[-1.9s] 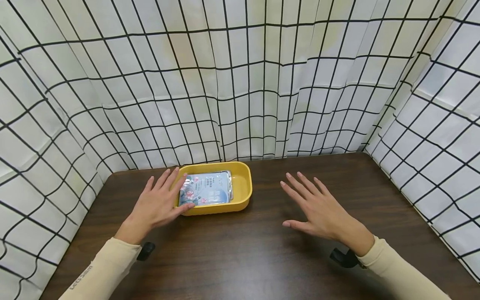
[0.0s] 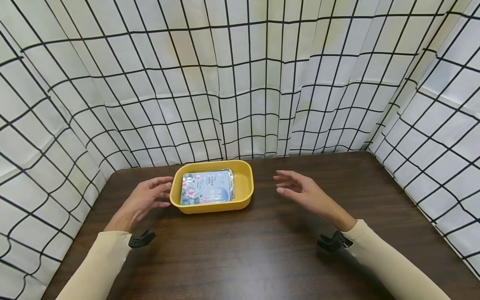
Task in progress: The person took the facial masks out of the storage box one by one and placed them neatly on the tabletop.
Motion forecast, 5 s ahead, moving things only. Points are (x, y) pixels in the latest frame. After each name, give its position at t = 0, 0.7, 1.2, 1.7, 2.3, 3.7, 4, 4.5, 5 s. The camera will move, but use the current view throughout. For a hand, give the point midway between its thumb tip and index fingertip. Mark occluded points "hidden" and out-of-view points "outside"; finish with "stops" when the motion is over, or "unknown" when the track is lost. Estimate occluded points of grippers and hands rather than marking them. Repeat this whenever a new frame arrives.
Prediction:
right hand: (268, 181) (260, 177) (252, 176) (242, 171) (231, 165) (215, 155) (215, 155) (214, 155) (212, 158)

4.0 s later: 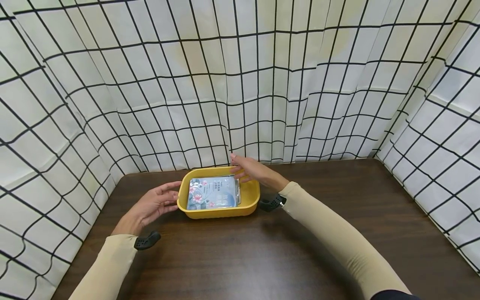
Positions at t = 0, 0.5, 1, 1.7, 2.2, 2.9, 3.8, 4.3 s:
blue floral facial mask packet: (213, 193) (213, 193) (213, 193) (213, 193) (213, 194) (211, 193) (213, 185) (220, 179)
right hand: (222, 160) (221, 160) (219, 163) (216, 176) (217, 185) (214, 187) (216, 172) (223, 164)

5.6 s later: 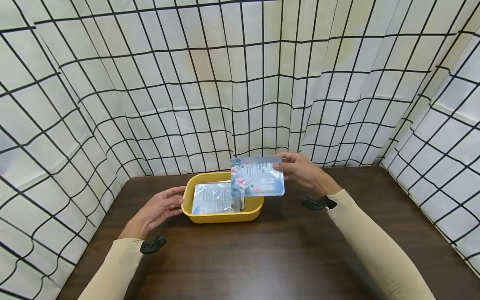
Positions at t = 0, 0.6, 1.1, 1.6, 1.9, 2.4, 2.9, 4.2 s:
blue floral facial mask packet: (257, 177) (269, 178) (280, 181) (291, 184) (292, 186) (290, 189) (290, 189) (287, 194)
right hand: (263, 163) (274, 164) (286, 167) (297, 171) (297, 173) (295, 176) (297, 175) (297, 170)

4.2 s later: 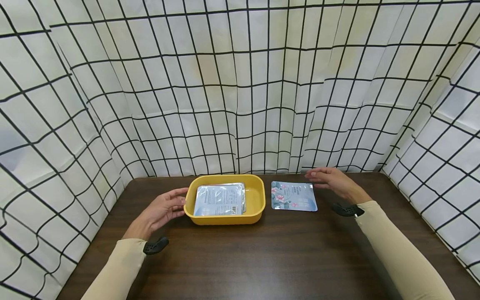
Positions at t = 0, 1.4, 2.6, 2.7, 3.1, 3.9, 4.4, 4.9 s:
right hand: (299, 174) (285, 168) (255, 164) (252, 165) (242, 168) (232, 172) (226, 174) (222, 176)

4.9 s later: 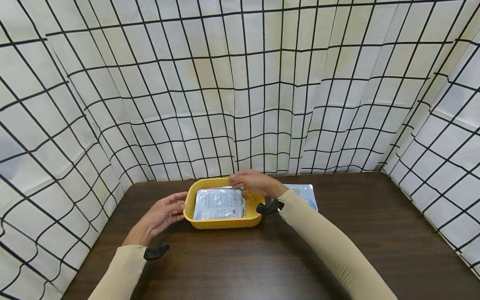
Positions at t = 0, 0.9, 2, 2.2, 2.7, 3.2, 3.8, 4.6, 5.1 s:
pale blue facial mask packet with barcode: (218, 203) (218, 203) (217, 204) (217, 204) (216, 203) (216, 202) (219, 201) (228, 192) (240, 186)
right hand: (221, 179) (221, 179) (222, 195) (221, 196) (219, 193) (220, 191) (221, 187) (230, 176) (240, 171)

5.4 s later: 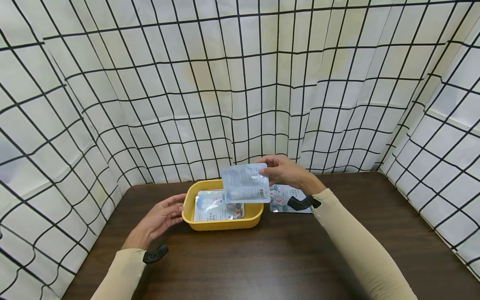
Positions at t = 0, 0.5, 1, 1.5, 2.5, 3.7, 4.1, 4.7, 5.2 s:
pale blue facial mask packet with barcode: (245, 183) (263, 180) (281, 178) (305, 183) (340, 194) (338, 196) stops
right hand: (247, 169) (265, 166) (284, 166) (308, 169) (342, 181) (338, 182) (340, 179) (331, 178) (316, 178)

